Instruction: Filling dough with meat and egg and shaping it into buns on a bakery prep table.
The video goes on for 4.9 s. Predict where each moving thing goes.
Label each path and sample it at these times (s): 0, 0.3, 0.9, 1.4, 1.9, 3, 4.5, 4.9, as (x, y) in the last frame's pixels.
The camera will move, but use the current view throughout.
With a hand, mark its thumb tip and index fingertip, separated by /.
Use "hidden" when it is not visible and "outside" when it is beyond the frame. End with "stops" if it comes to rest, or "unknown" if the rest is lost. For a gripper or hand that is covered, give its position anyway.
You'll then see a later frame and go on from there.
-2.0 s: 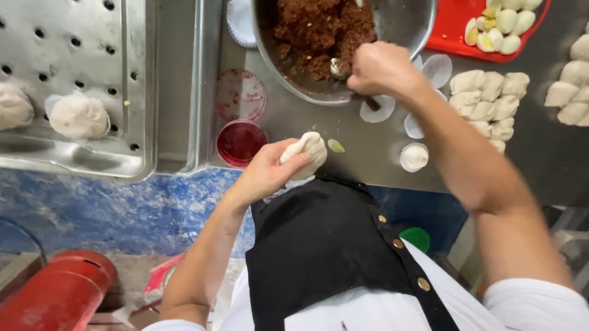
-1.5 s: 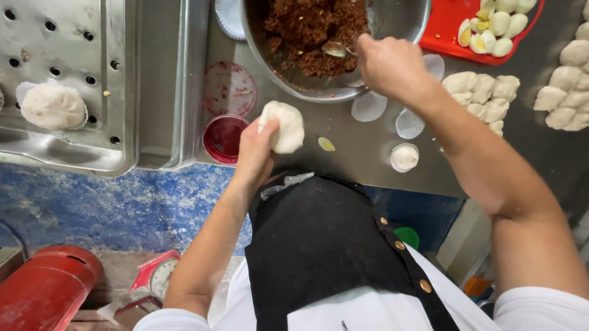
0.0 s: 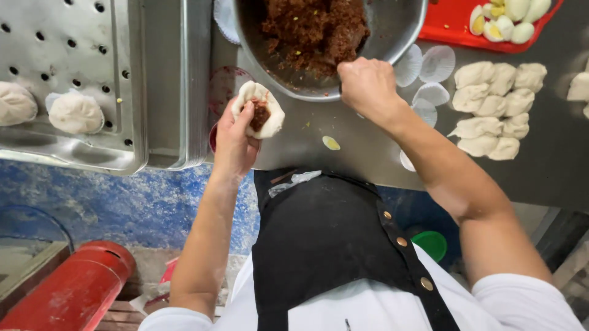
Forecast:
white dough bun: (259, 110) (280, 104) (284, 88) (288, 97) (301, 92) (435, 249) (338, 120) (349, 118)
metal spoon: hidden (319, 90) (361, 63) (362, 44) (356, 43) (386, 68) stops
boiled egg slice: (330, 143) (330, 143) (330, 143) (330, 143) (330, 143) (328, 134) (362, 130) (363, 130)
left hand: (250, 104)/(255, 89) (268, 98)/(276, 84) (285, 85)/(281, 67) (294, 91)/(287, 72) (308, 91)/(303, 74) (432, 244)/(444, 227) (339, 120)/(343, 95) (358, 130)/(355, 96)
right hand: (352, 79)/(349, 80) (354, 101)/(340, 92) (376, 97)/(376, 75) (376, 75)/(373, 63) (371, 74)/(365, 57) (330, 139)/(332, 125) (358, 138)/(365, 120) (368, 141)/(373, 127)

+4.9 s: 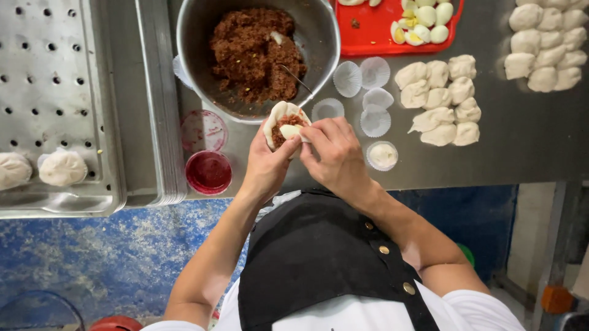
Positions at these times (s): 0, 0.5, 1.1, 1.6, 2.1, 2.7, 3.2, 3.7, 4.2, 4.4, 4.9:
white dough bun: (287, 128) (297, 134) (320, 125) (309, 131) (321, 135) (321, 146) (322, 136) (324, 125) (318, 117) (321, 129) (322, 138)
boiled egg slice: (290, 131) (297, 134) (328, 123) (316, 128) (326, 129) hidden hidden hidden hidden hidden hidden
left hand: (296, 136)/(290, 110) (304, 145)/(299, 114) (323, 136)/(314, 105) (310, 142)/(306, 113) (321, 139)/(326, 114) (323, 141)/(333, 123) (320, 140)/(321, 96) (318, 124)/(321, 101) (297, 140)/(313, 92) (292, 145)/(322, 104) (296, 132)/(341, 111)
right hand: (305, 143)/(303, 129) (308, 127)/(309, 120) (343, 136)/(347, 131) (335, 139)/(340, 134) (341, 138)/(347, 130) (334, 146)/(334, 133) (332, 146)/(329, 129) (327, 133)/(335, 122) (333, 130)/(337, 115) (340, 133)/(348, 114) (338, 145)/(343, 131)

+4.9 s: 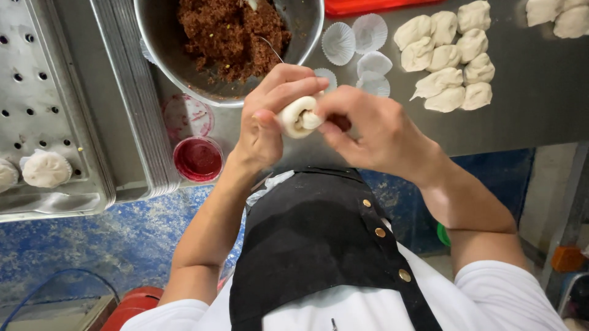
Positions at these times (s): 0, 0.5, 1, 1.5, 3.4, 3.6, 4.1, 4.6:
white dough bun: (300, 117) (303, 98) (304, 115) (308, 130) (373, 100) stops
dough piece with pointed tail: (438, 83) (438, 83) (438, 83) (438, 83) (438, 83) (438, 83) (438, 83) (420, 89)
left hand: (262, 116)/(321, 82) (273, 90)/(310, 76) (273, 83)/(320, 80) (292, 113)/(315, 107) outside/(575, 90) outside (512, 132)/(499, 136) (436, 171)/(433, 166)
right hand: (321, 122)/(323, 106) (324, 104)/(330, 80) (324, 119)/(325, 105) (320, 137)/(321, 126) unknown

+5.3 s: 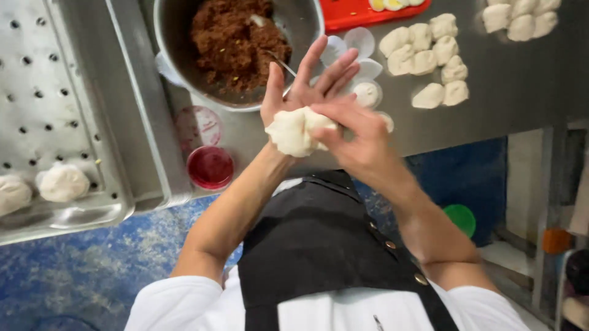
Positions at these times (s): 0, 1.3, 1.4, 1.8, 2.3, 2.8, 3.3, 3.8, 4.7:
metal spoon: (282, 63) (295, 65) (291, 60) (267, 50) (258, 98) (273, 40) (278, 55) (282, 68) (279, 95)
dough piece with pointed tail: (299, 131) (284, 148) (278, 141) (235, 120) (254, 99) (254, 120) (258, 121) (263, 126) (248, 99)
left hand: (271, 64)/(329, 40) (280, 161)/(291, 142) (269, 155)/(276, 137) (232, 116)/(236, 108) (248, 93)/(258, 89) (255, 124)/(255, 106) (253, 116)/(261, 110) (256, 121)/(266, 111) (229, 98)/(242, 82)
right hand: (327, 131)/(322, 103) (296, 55)/(300, 50) (300, 61)/(305, 57) (286, 67)/(284, 66) (257, 122)/(260, 116) (295, 63)/(289, 56) (296, 76)/(295, 71) (306, 67)/(298, 65) (302, 96)/(294, 94)

